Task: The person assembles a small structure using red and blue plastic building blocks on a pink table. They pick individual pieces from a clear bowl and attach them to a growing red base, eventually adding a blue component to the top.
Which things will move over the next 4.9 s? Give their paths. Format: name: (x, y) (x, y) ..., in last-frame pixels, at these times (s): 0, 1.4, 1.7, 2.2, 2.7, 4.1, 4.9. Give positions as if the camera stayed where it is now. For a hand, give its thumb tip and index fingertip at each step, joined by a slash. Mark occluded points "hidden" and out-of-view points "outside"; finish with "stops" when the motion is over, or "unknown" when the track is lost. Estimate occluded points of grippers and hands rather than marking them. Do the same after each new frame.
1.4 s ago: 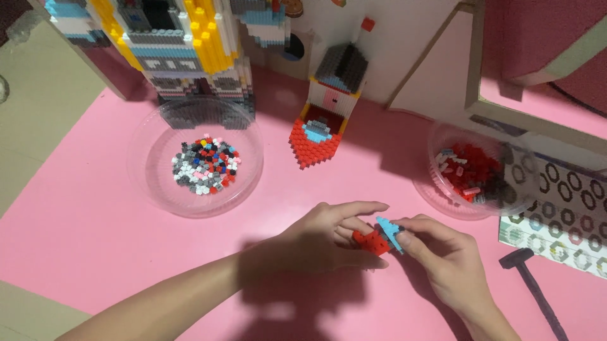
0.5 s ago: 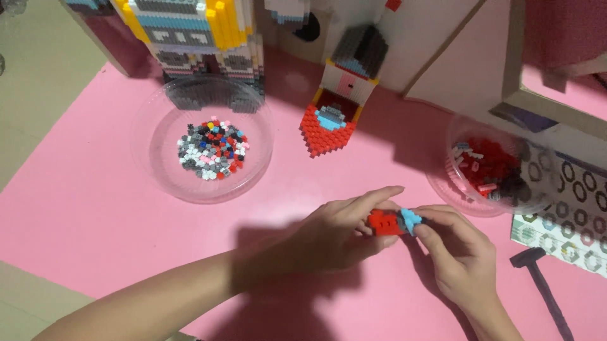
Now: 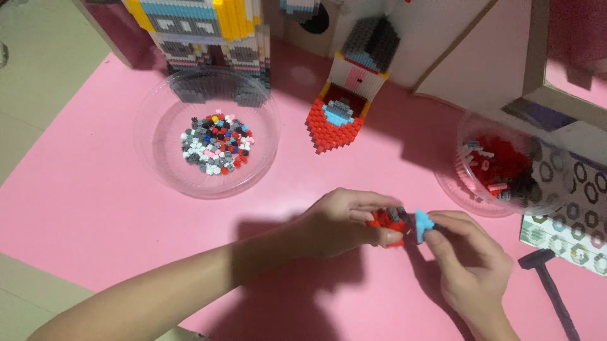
red building block base: (390, 225) (397, 218) (405, 219) (408, 232) (398, 206) (409, 221) (402, 225)
light blue building block piece: (423, 225) (404, 246) (416, 246) (412, 258) (409, 229) (412, 238) (410, 240)
left hand: (392, 235)/(400, 205) (381, 233)/(391, 231) (404, 278)/(416, 217) (405, 271)/(423, 217) (401, 245)/(409, 187) (396, 229)/(417, 210) (388, 238)/(410, 210)
right hand: (430, 230)/(429, 220) (404, 247)/(413, 245) (408, 266)/(421, 247) (410, 262)/(415, 260) (437, 238)/(450, 228) (411, 247)/(395, 241) (411, 248)/(394, 247)

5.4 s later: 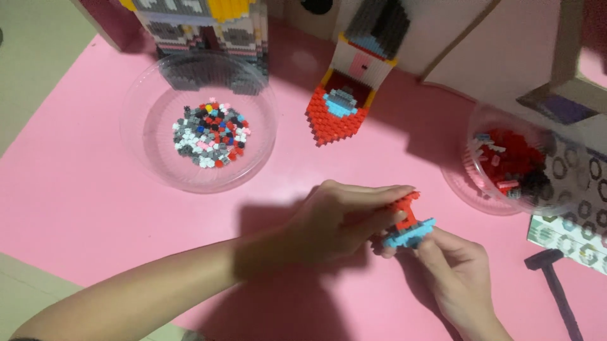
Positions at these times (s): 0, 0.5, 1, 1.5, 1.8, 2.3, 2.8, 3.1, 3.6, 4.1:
red building block base: (404, 209) (395, 194) (383, 221) (404, 234) (409, 240) (412, 258) (410, 250) (410, 256) (406, 257) (403, 258)
light blue building block piece: (410, 234) (405, 219) (404, 203) (417, 213) (425, 220) (420, 232) (420, 225) (419, 231) (416, 233) (412, 234)
left hand: (395, 214)/(409, 192) (392, 189)/(403, 211) (377, 199)/(382, 225) (399, 213)/(402, 254) (399, 216)/(400, 247) (394, 286)/(425, 207) (410, 268)/(416, 228) (405, 280)/(407, 243) (405, 279)/(393, 248) (392, 277)/(406, 233)
right hand: (426, 242)/(391, 242) (441, 241)/(442, 238) (395, 247)/(452, 205) (384, 240)/(428, 199) (394, 240)/(436, 205) (393, 255)/(425, 214) (396, 253)/(428, 220) (393, 254)/(421, 227) (392, 262)/(418, 231) (382, 268)/(418, 232)

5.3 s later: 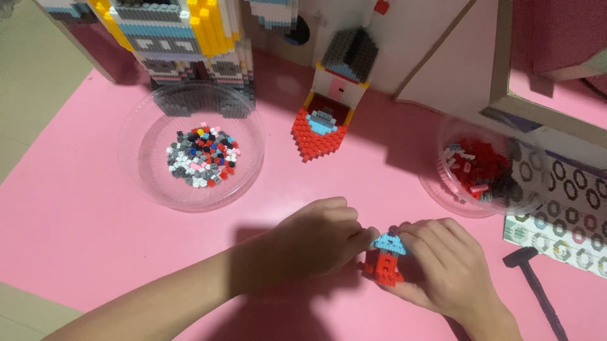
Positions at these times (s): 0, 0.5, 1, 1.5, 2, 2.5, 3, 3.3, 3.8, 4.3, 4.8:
red building block base: (385, 269) (386, 266) (384, 263) (383, 264) (384, 269) (383, 260) (382, 261) (384, 260) stops
left hand: (357, 241)/(359, 239) (368, 258)/(381, 234) (386, 289)/(399, 230) (378, 285)/(369, 250) (382, 285)/(374, 250) (375, 275)/(391, 229) (377, 279)/(384, 233) (378, 276)/(389, 228) (384, 273)/(389, 228) (386, 277)/(403, 224) (379, 276)/(397, 224)
right hand: (370, 274)/(398, 238) (374, 271)/(400, 238) (375, 272)/(399, 237) (367, 281)/(397, 237) (363, 284)/(397, 241) (376, 267)/(392, 232) (371, 276)/(385, 235) (372, 274)/(396, 232) (374, 269)/(393, 233) (379, 260)/(412, 227) (385, 275)/(402, 225)

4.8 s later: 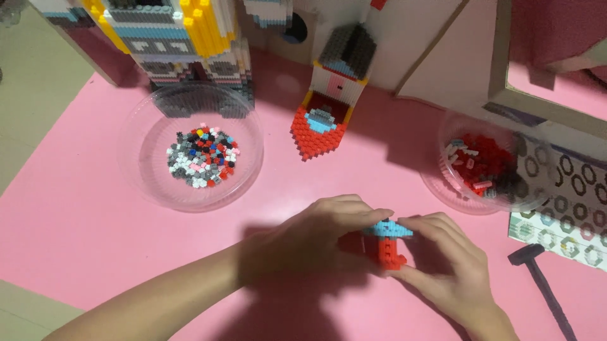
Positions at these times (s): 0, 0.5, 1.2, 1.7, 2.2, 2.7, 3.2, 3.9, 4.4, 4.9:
red building block base: (388, 254) (385, 258) (381, 260) (380, 264) (401, 257) (396, 251) (388, 242) (384, 246) stops
light blue building block piece: (390, 229) (390, 236) (390, 239) (391, 244) (401, 228) (395, 224) stops
left hand: (379, 273)/(396, 220) (371, 273)/(395, 223) (373, 268)/(384, 256) (374, 275)/(394, 242) (388, 273)/(401, 211) (396, 269)/(401, 213) (376, 250)/(399, 205) (386, 267)/(398, 207) (386, 268)/(399, 215) (383, 256)/(399, 210)
right hand: (386, 272)/(402, 222) (400, 247)/(400, 231) (395, 250)/(398, 235) (392, 251)/(393, 237) (413, 238)/(418, 225) (399, 247)/(401, 219) (382, 252)/(395, 219) (379, 262)/(409, 219) (383, 258)/(406, 224) (404, 245)/(409, 214)

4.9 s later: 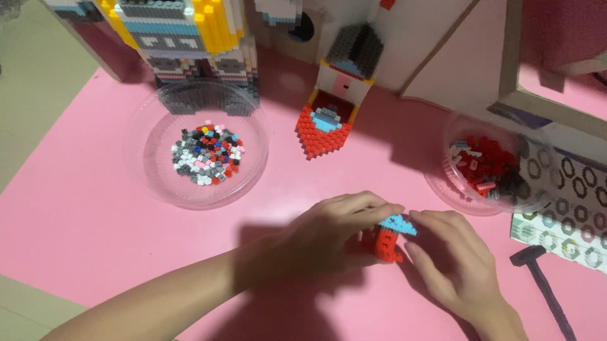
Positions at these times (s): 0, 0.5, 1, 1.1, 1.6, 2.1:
light blue building block piece: (397, 224) (400, 233) (399, 229) (396, 227) (394, 231) (389, 212)
left hand: (388, 257)/(405, 210) (394, 268)/(408, 226) (391, 260)/(408, 215) (392, 263)/(409, 205) (392, 260)/(407, 198) (378, 239)/(394, 182)
right hand: (409, 246)/(414, 215) (408, 240)/(407, 229) (404, 243)/(414, 223) (406, 244)/(414, 222) (403, 255)/(406, 213) (373, 255)/(399, 232)

